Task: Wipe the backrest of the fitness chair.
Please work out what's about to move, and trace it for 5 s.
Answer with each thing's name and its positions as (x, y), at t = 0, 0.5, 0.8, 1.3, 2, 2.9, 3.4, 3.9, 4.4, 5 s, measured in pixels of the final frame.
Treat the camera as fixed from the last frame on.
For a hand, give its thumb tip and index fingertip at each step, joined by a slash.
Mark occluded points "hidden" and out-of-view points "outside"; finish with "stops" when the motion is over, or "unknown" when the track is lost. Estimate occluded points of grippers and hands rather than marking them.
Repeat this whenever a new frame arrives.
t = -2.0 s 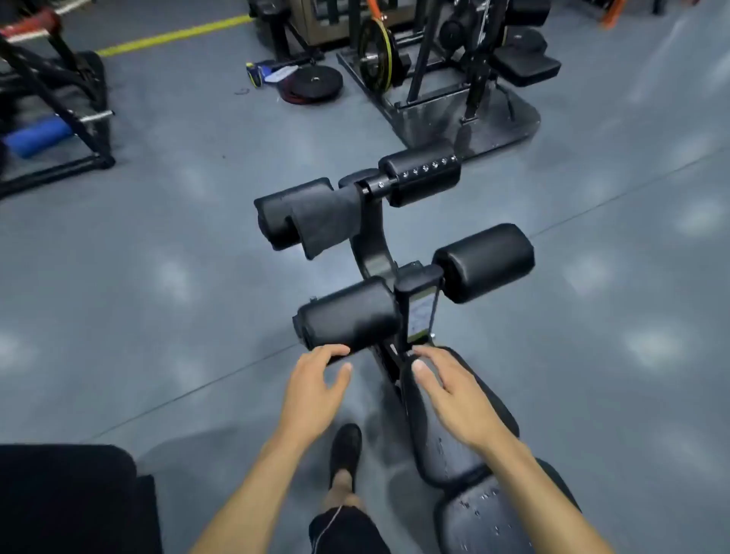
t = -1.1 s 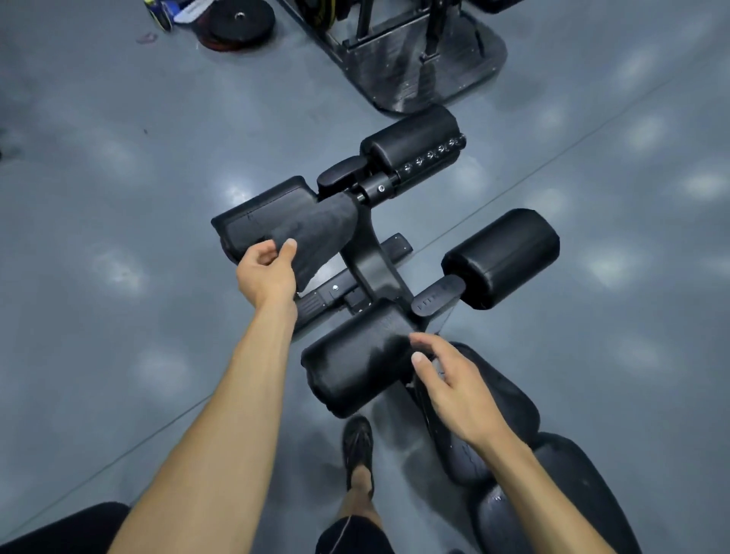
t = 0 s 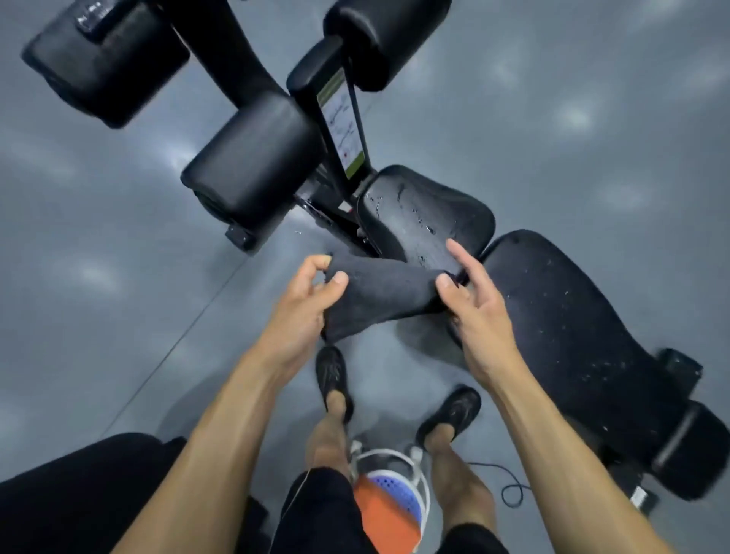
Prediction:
dark grey towel: (382, 294) (397, 289) (398, 284) (399, 291) (394, 361) (411, 342) (416, 300) (430, 288) (417, 310) (417, 304)
left hand: (345, 275)/(346, 271) (365, 293)/(363, 289) (366, 283)/(366, 279) (366, 300)/(365, 294) (370, 382)/(368, 370) (391, 335)/(393, 333) (391, 282)/(394, 284) (410, 300)/(413, 298) (396, 327)/(399, 316) (385, 307)/(390, 307)
right hand: (438, 282)/(445, 245) (425, 294)/(424, 283) (422, 290)/(421, 281) (417, 315)/(420, 297) (423, 391)/(422, 389) (425, 377)/(418, 359) (423, 329)/(423, 312) (452, 318)/(458, 312) (444, 338)/(452, 334) (442, 337)/(444, 345)

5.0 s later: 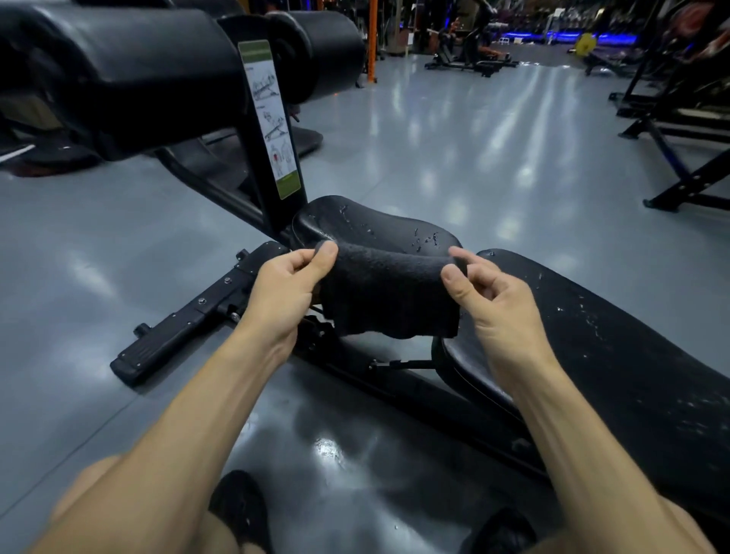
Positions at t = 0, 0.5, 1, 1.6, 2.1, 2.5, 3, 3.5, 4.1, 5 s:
dark grey towel: (391, 290) (404, 299) (393, 293) (385, 310) (366, 300) (378, 309) (307, 235) (341, 274) (356, 287) (389, 268)
left hand: (336, 245)/(347, 261) (369, 270)/(373, 273) (364, 266)/(371, 260) (275, 236)/(291, 241) (273, 250)/(290, 253) (278, 237)/(288, 247) (230, 207)/(252, 212) (253, 217)/(278, 230) (273, 221)/(289, 242) (294, 235)/(294, 229)
right hand: (445, 271)/(454, 303) (439, 277)/(441, 267) (389, 283)/(423, 263) (363, 317)/(396, 276) (345, 306)/(369, 261) (358, 315)/(383, 275) (280, 236)/(297, 194) (319, 285)/(332, 238) (335, 294)/(354, 248) (379, 244)/(410, 226)

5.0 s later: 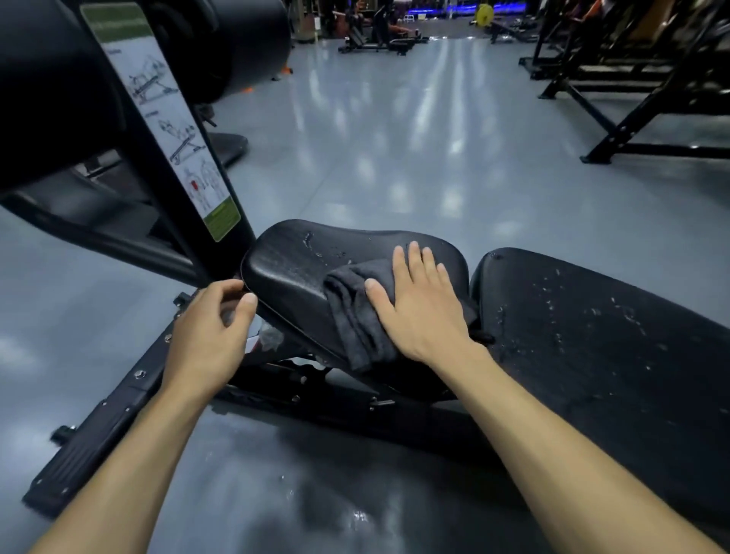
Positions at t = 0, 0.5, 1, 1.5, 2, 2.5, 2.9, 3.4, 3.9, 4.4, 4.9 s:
dark grey towel: (390, 311) (421, 370) (432, 295) (436, 291) (419, 239) (377, 276) (411, 331) (328, 254) (305, 248) (263, 252) (265, 229)
left hand: (248, 294)/(245, 283) (278, 298)/(257, 305) (283, 287)/(250, 254) (285, 291)/(246, 256) (291, 290)/(255, 255) (279, 294)/(250, 260) (280, 290)/(247, 255) (256, 291)/(247, 257) (233, 278)/(231, 261) (177, 248)/(183, 249) (167, 246)/(177, 249)
right hand: (373, 282)/(403, 247) (400, 357)/(449, 308) (406, 267)/(455, 249) (403, 279)/(446, 246) (393, 226)/(416, 239) (351, 278)/(368, 235) (381, 344)/(413, 279) (282, 245)/(314, 208) (277, 246)/(287, 211) (239, 263)/(241, 223) (248, 229)/(269, 228)

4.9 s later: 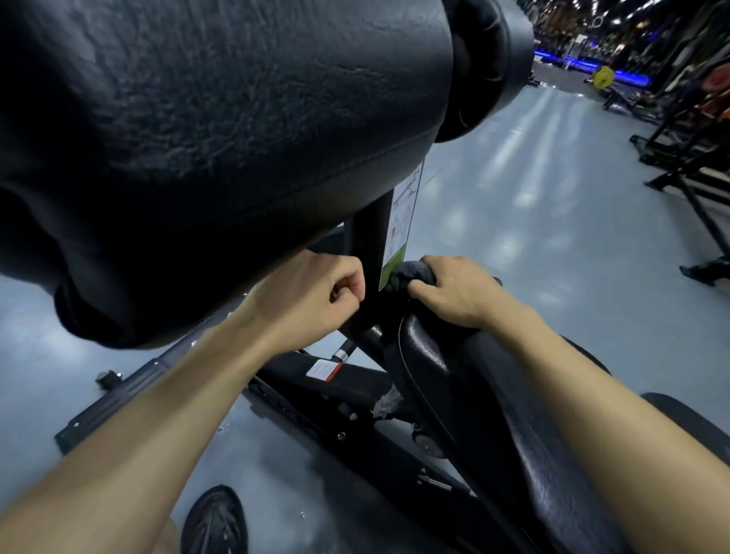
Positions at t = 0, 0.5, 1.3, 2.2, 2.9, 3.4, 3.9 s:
dark grey towel: (424, 288) (395, 342) (417, 290) (540, 379) (488, 343) (629, 401) (523, 348)
left hand: (346, 293)/(358, 301) (342, 289)/(352, 298) (325, 285)/(337, 294) (366, 308)/(379, 319) (413, 300)/(430, 295) (437, 321)/(446, 286) (405, 288)/(443, 261)
right hand: (409, 283)/(425, 285) (346, 389)/(368, 379) (402, 294)/(411, 297) (536, 384)/(516, 367) (455, 375)/(455, 307) (584, 380)/(596, 349) (472, 367)/(471, 311)

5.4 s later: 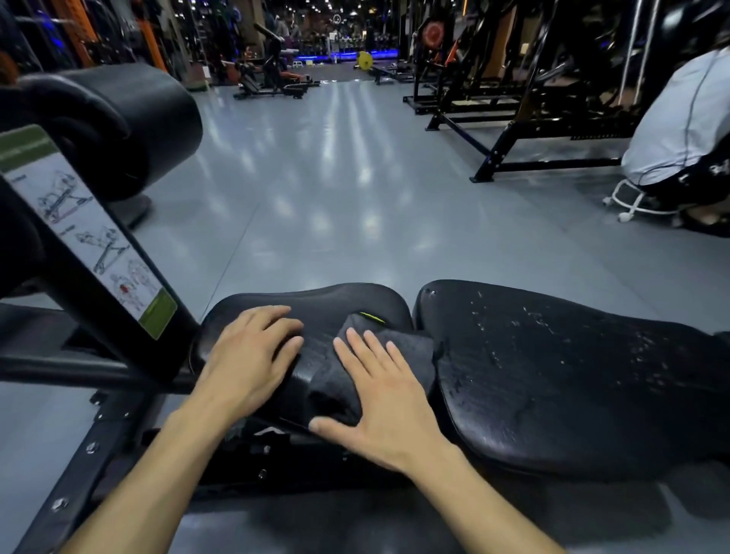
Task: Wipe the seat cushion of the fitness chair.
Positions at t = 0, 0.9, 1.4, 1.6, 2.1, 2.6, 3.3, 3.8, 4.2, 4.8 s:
dark grey towel: (374, 368) outside (664, 443) (575, 455) (505, 416) (474, 378) (472, 382) (452, 321) (441, 292) (449, 295)
left hand: (296, 338)/(296, 329) (355, 358)/(345, 346) (422, 387)/(421, 376) (423, 373)/(426, 355) (402, 358)/(411, 346) (390, 352)/(403, 335) (383, 345)/(394, 326) (381, 346)/(392, 326) (384, 345)/(396, 322) (378, 347)/(395, 335)
right hand: (317, 416)/(337, 335) outside/(724, 371) (640, 435)/(620, 398) (529, 489)/(541, 419) (448, 417)/(471, 370) (429, 367)/(447, 328) (425, 390)/(441, 340) (414, 322)/(431, 290) (407, 288)/(419, 267) (416, 291)/(417, 274)

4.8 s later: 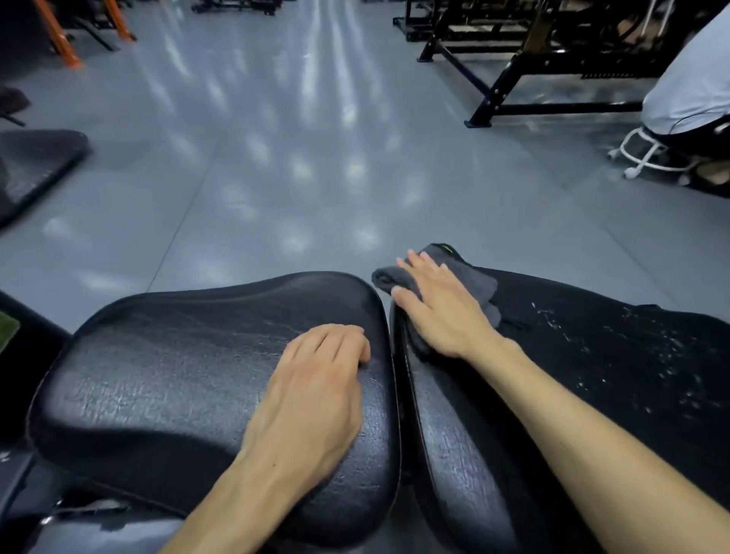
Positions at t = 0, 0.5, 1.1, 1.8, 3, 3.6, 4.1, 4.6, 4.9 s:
dark grey towel: (440, 292) (452, 305) (459, 327) (563, 360) (641, 500) outside outside (705, 524) outside
left hand: (337, 384)/(361, 367) (339, 389)/(367, 356) (341, 389)/(368, 359) (338, 384)/(366, 359) (342, 381)/(365, 358) (551, 473)/(562, 430) (552, 423)/(551, 398) (541, 414)/(525, 363) (554, 429)/(526, 384)
right hand: (396, 288)/(399, 259) (410, 306)/(413, 273) (415, 351)/(406, 304) (518, 351)/(514, 312) (574, 487)/(590, 426) (611, 552)/(621, 480) (716, 462)/outside (651, 542)/(647, 458) outside

